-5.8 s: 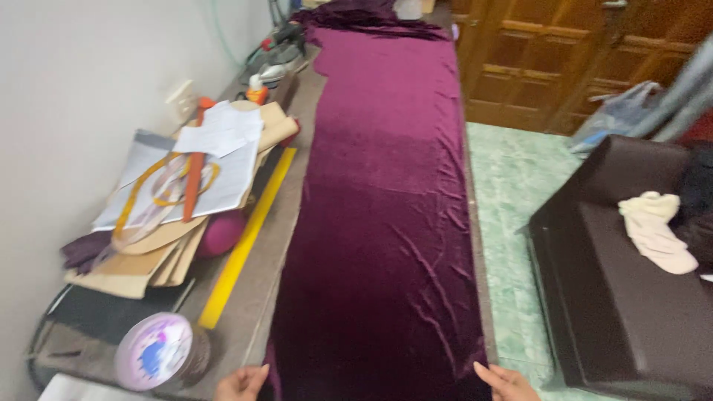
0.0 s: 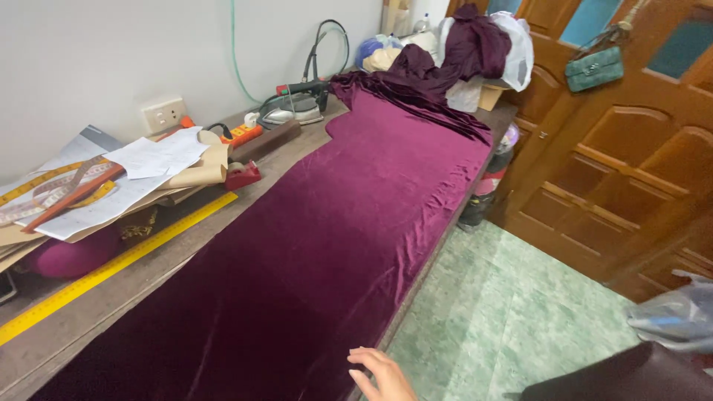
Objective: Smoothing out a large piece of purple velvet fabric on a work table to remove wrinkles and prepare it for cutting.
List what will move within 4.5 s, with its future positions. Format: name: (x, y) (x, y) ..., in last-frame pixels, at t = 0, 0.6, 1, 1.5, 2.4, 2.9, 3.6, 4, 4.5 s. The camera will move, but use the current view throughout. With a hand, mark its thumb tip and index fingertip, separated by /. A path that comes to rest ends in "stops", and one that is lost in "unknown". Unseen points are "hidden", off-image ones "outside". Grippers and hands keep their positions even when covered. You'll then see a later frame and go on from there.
large purple velvet fabric: (325, 237) (325, 237) (321, 234) (310, 263) (293, 288) (282, 302) (304, 271) (330, 229) (303, 260)
right hand: (350, 371)/(348, 360) (404, 269)/(400, 257) (401, 242)/(400, 226) (368, 265)/(366, 242) (357, 294)/(349, 267) (344, 306)/(335, 280) (355, 301)/(347, 273) (401, 244)/(396, 225) (425, 228)/(420, 210)

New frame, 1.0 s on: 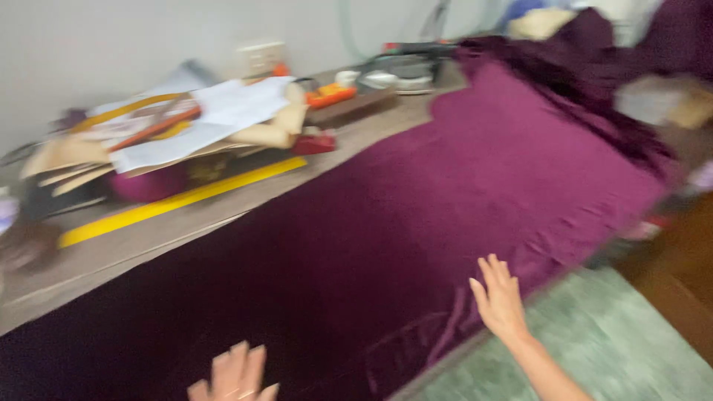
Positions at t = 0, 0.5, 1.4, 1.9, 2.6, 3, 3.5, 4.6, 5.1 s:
large purple velvet fabric: (373, 242) (345, 276) (312, 301) (295, 313) (333, 285) (387, 239) (370, 235) stops
left hand: (275, 393)/(260, 348) outside/(73, 378) outside outside outside (290, 373)/(266, 348) (305, 325)/(295, 306) (502, 261)/(482, 239) unknown
right hand: (473, 282)/(480, 260) (418, 295)/(427, 265) (391, 325)/(394, 289) (369, 336)/(372, 299) (386, 332)/(389, 296) (471, 285)/(474, 258) (512, 277)/(516, 250) (583, 212)/(580, 190) (649, 168)/(645, 153)

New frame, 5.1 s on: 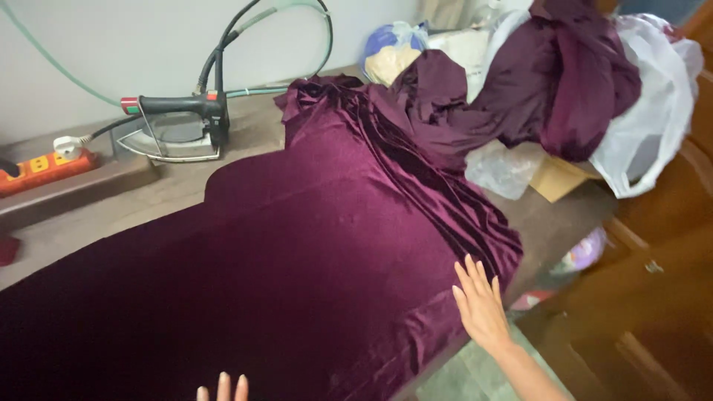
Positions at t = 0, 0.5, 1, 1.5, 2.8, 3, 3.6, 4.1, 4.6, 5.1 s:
large purple velvet fabric: (234, 295) (234, 295) (289, 327) (323, 302) (311, 301) (308, 303) (268, 305) (279, 319) (321, 302) (323, 301)
right hand: (456, 289)/(457, 264) (434, 291)/(428, 260) (486, 274)/(473, 256) (514, 246)/(505, 237) (512, 244)/(522, 244) (515, 245)/(524, 244) (506, 237)/(510, 221) (478, 236)/(469, 232) (513, 305)/(503, 284) (513, 308)/(502, 292)

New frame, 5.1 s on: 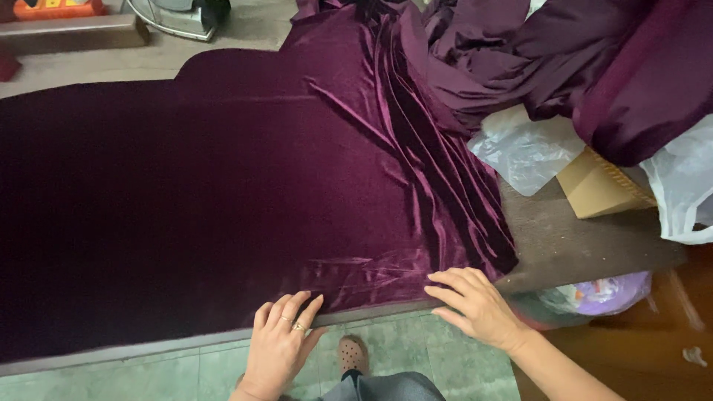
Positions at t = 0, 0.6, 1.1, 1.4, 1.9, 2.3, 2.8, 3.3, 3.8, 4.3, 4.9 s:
large purple velvet fabric: (206, 209) (205, 208) (207, 210) (203, 209) (201, 209) (194, 209) (167, 218) (161, 218) (162, 217) (192, 210) (209, 210)
left hand: (324, 326)/(320, 297) (317, 328)/(312, 299) (319, 327)/(314, 310) (317, 327)/(313, 308) (317, 330)/(311, 306) (263, 337)/(252, 304) (216, 347)/(196, 307) (215, 346)/(194, 316) (215, 345)/(192, 313) (304, 340)/(300, 294) (324, 331)/(327, 283)
right hand: (433, 312)/(428, 289) (433, 309)/(430, 282) (433, 308)/(436, 293) (433, 310)/(434, 293) (429, 312)/(432, 292) (413, 315)/(411, 285) (369, 324)/(362, 291) (369, 323)/(363, 296) (370, 323)/(365, 295) (437, 311)/(431, 262) (478, 225)/(490, 215)

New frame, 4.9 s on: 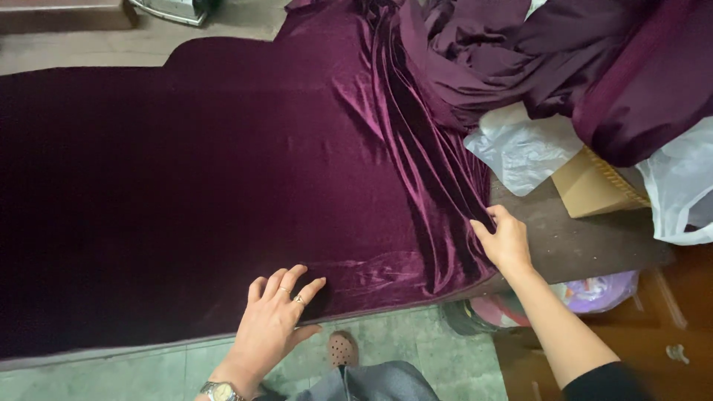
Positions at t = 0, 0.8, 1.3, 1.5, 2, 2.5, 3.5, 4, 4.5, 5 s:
large purple velvet fabric: (200, 203) (197, 205) (191, 206) (187, 205) (183, 204) (183, 204) (100, 213) (66, 219) (68, 214) (50, 216)
left hand: (318, 328)/(322, 280) (318, 329)/(321, 281) (315, 332)/(318, 297) (314, 329)/(321, 313) (312, 329)/(317, 295) (311, 324)/(316, 297) (123, 366)/(103, 325) (81, 371)/(69, 329) (84, 364)/(69, 331) (76, 367)/(61, 334)
right hand: (473, 223)/(486, 213) (479, 230)/(494, 220) (409, 304)/(407, 276) (387, 324)/(381, 310) (394, 318)/(386, 280) (395, 316)/(388, 284) (260, 306)/(244, 269) (232, 355)/(218, 304) (242, 347)/(227, 301) (235, 353)/(223, 300)

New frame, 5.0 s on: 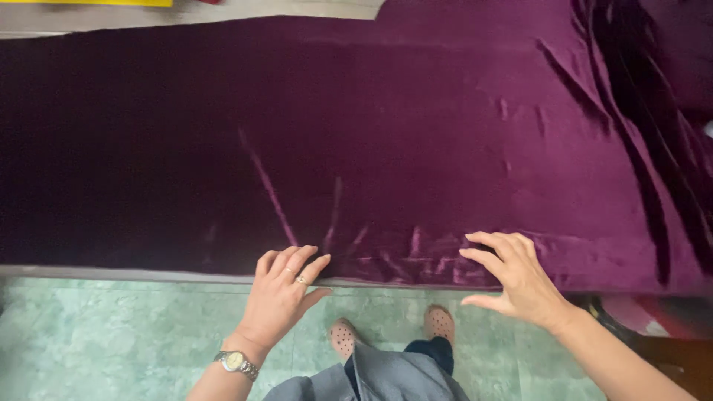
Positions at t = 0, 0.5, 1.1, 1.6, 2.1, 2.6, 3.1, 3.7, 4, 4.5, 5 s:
large purple velvet fabric: (317, 151) (291, 157) (287, 158) (282, 157) (269, 155) (237, 147) (174, 148) (177, 149) (177, 148) (178, 152) (149, 150)
left hand: (329, 290)/(326, 258) (241, 296)/(233, 244) (234, 287)/(228, 253) (241, 293)/(227, 245) (291, 244)/(277, 197) (129, 208)/(110, 174) (96, 284)/(92, 239) (105, 286)/(105, 251) (103, 282)/(101, 256) (103, 285)/(106, 259) (48, 282)/(35, 239)
right hand: (464, 303)/(464, 252) (357, 306)/(345, 241) (360, 299)/(349, 248) (369, 258)/(361, 225) (412, 220)/(418, 182) (376, 166)/(378, 133) (232, 254)/(221, 212) (236, 292)/(235, 251) (238, 291)/(239, 256) (237, 294)/(242, 258) (147, 294)/(145, 241)

